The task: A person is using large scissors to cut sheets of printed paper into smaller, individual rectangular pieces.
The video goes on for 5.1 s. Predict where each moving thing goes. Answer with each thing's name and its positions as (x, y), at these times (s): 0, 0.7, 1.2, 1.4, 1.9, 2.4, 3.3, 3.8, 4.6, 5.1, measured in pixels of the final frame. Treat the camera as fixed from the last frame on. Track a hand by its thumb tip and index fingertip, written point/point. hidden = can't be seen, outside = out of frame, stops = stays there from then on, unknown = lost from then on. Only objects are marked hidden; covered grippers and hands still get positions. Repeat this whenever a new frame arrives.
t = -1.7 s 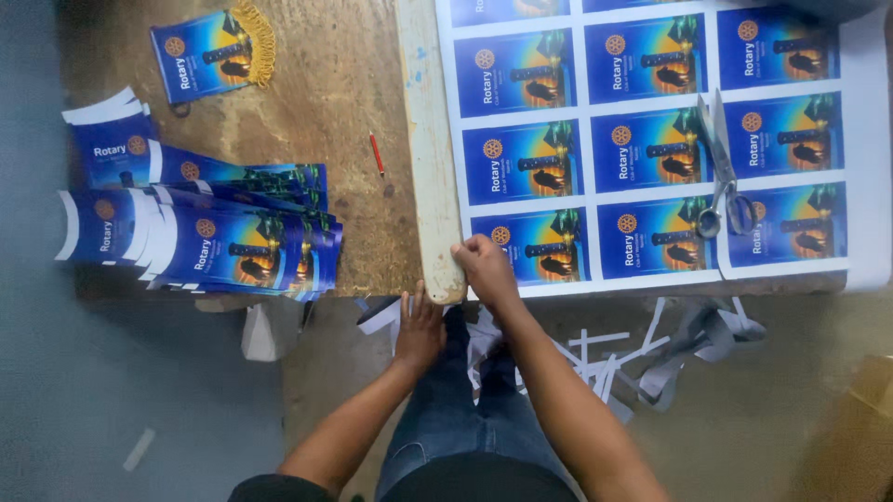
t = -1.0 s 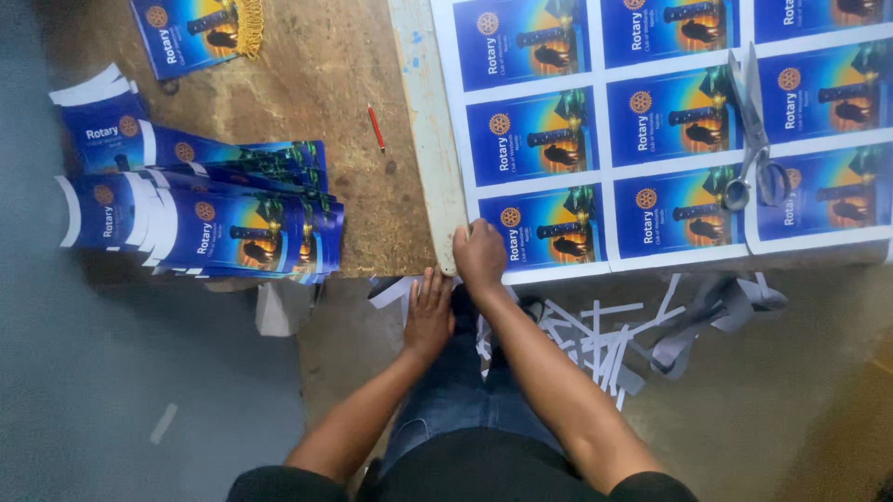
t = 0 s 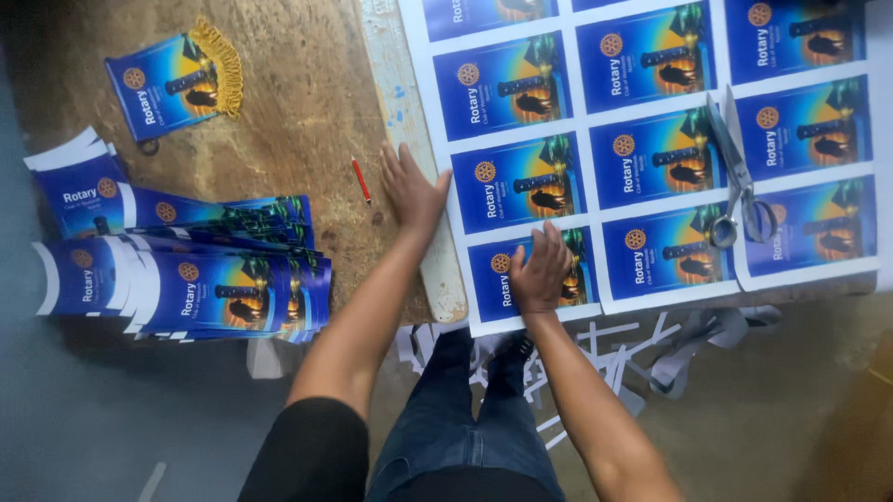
left hand: (453, 181)/(403, 151) (439, 154)/(414, 127) (435, 157)/(414, 131) (439, 159)/(418, 134) (440, 148)/(387, 116) (437, 151)/(400, 121) stops
right hand: (521, 254)/(535, 239) (524, 253)/(536, 239) (510, 268)/(523, 246) (429, 327)/(462, 282) (431, 336)/(466, 287) stops

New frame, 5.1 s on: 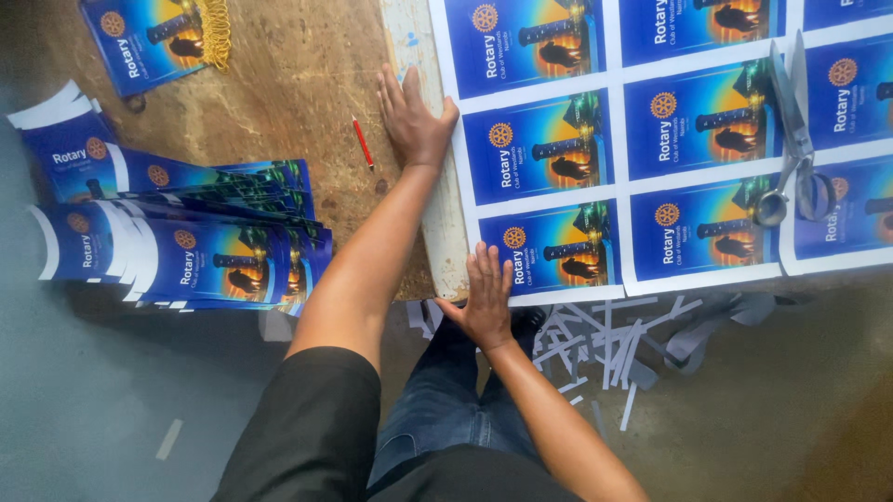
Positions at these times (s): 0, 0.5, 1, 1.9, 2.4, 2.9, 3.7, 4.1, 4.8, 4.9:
long white wooden ruler: (414, 59) (411, 47) (400, 42) (402, 13) (407, 1) outside (412, 16) (415, 24) (397, 51) (376, 54)
red pencil: (363, 142) (363, 142) (363, 142) (399, 5) outside outside outside (472, 174) (537, 291) (559, 282)
left hand: (448, 103)/(413, 67) (438, 96)/(418, 75) (430, 89)/(420, 67) (436, 81)/(425, 58) (437, 94)/(427, 66) (437, 86)/(425, 60) (441, 98)/(429, 69) (438, 92)/(431, 66) (431, 101)/(407, 74) (407, 111)/(388, 90)
right hand: (436, 307)/(472, 262) (434, 308)/(469, 265) (406, 183)/(412, 174) (409, 21)/(408, 15) outside outside outside (478, 202)/(484, 201) (555, 312)/(543, 306) (574, 307)/(562, 299)

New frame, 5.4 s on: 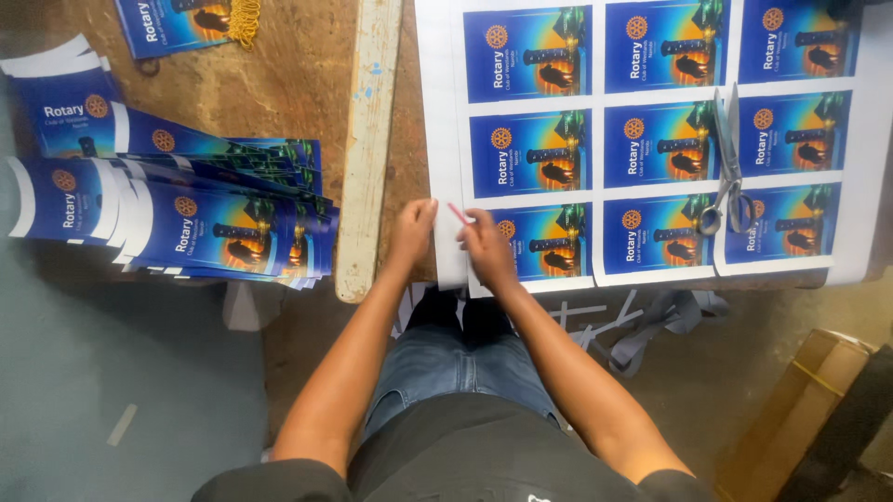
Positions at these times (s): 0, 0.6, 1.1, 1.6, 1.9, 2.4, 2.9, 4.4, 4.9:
long white wooden ruler: (371, 91) (371, 91) (375, 86) (356, 76) (349, 98) (347, 113) stops
red pencil: (459, 215) (332, 149) (328, 153) (324, 157) stops
large metal scissors: (728, 170) (728, 170) (728, 170) (728, 170) (728, 170) (721, 169) (687, 211) (456, 205) (455, 184)
left hand: (439, 203)/(437, 207) (335, 160)/(328, 150) (393, 152)/(344, 135) (375, 161)/(338, 150) (403, 192)/(376, 179) (452, 242)/(442, 250) (431, 221)/(434, 229) (432, 231)/(430, 237) (435, 231)/(432, 240)
right hand: (467, 236)/(466, 222) (546, 327)/(547, 315) (588, 374)/(588, 368) (634, 337)/(635, 328) (718, 273)/(732, 257) (709, 222)/(740, 201) (679, 252)/(681, 244) (438, 232)/(451, 250) (435, 207)/(451, 228)

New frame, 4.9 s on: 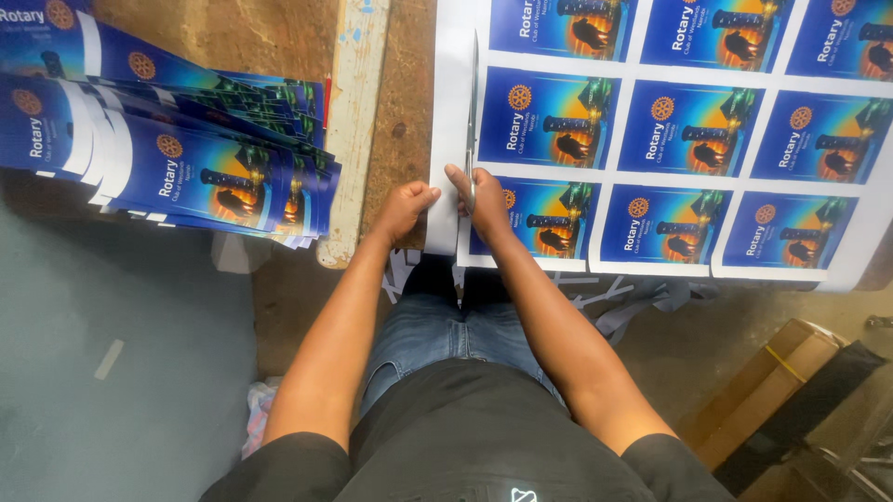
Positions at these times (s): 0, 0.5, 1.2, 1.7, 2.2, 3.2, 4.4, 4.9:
large metal scissors: (470, 146) (471, 123) (473, 79) (474, 36) (474, 16) outside outside outside
partly rolled sheet of printed Rotary pennants: (684, 114) (683, 118) (685, 112) (687, 106) (691, 85) (695, 70) (701, 58) (698, 65)
left hand: (444, 197)/(440, 206) (445, 199)/(441, 209) (442, 200)/(436, 211) (441, 202)/(436, 212) (441, 203)/(436, 213) (439, 212)/(431, 224) stops
right hand: (448, 173)/(462, 197) (446, 155)/(461, 179) (446, 103)/(462, 130) (447, 71)/(462, 104) (447, 56)/(465, 89) outside/(468, 19) outside outside

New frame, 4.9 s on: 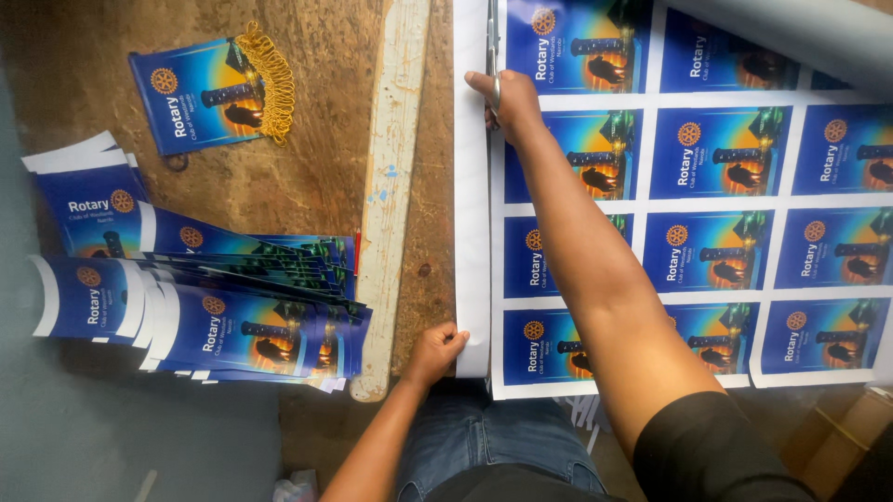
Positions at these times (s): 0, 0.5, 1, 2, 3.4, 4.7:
large metal scissors: (493, 50) (496, 63) (563, 389) outside (706, 462) (826, 476)
partly rolled sheet of printed Rotary pennants: (709, 198) (717, 198) (724, 210) (738, 248) (714, 271) (707, 243)
left hand: (467, 343)/(455, 356) (470, 336)/(461, 352) (470, 329)/(459, 348) (599, 413)/(590, 380) (594, 375)/(591, 373) (599, 371)/(577, 363)
right hand: (466, 82)/(489, 100) (471, 91)/(490, 119) (551, 428)/(571, 434) outside (676, 486)/(680, 495) (788, 492)/(793, 500)

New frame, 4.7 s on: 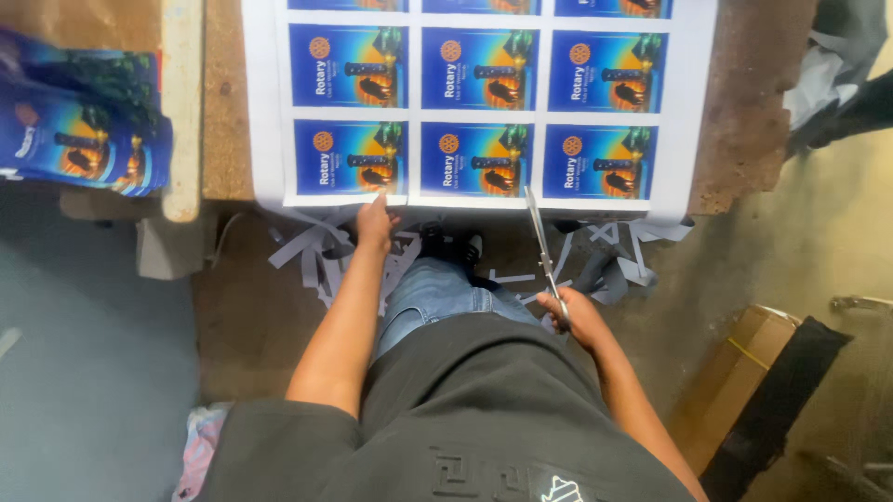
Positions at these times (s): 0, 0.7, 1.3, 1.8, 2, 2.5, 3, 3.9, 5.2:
large metal scissors: (546, 261) (592, 240) (672, 156) (625, 75) (615, 5) outside outside outside outside
partly rolled sheet of printed Rotary pennants: (479, 70) (481, 27) (482, 23) (476, 23) (483, 10) outside outside outside outside
left hand: (387, 193)/(382, 200) (472, 164)/(463, 135) (503, 195)/(495, 138) (493, 195)/(490, 143) (496, 196)/(492, 146) (493, 198)/(491, 153) (492, 190)/(498, 145) (494, 192)/(490, 137) (449, 217)/(452, 188)
right hand: (540, 301)/(550, 314) (569, 280)/(579, 288) (656, 203)/(660, 212) (645, 122)/(654, 122) (634, 47)/(644, 45) outside outside (633, 195)/(639, 175) (622, 296)/(622, 295)

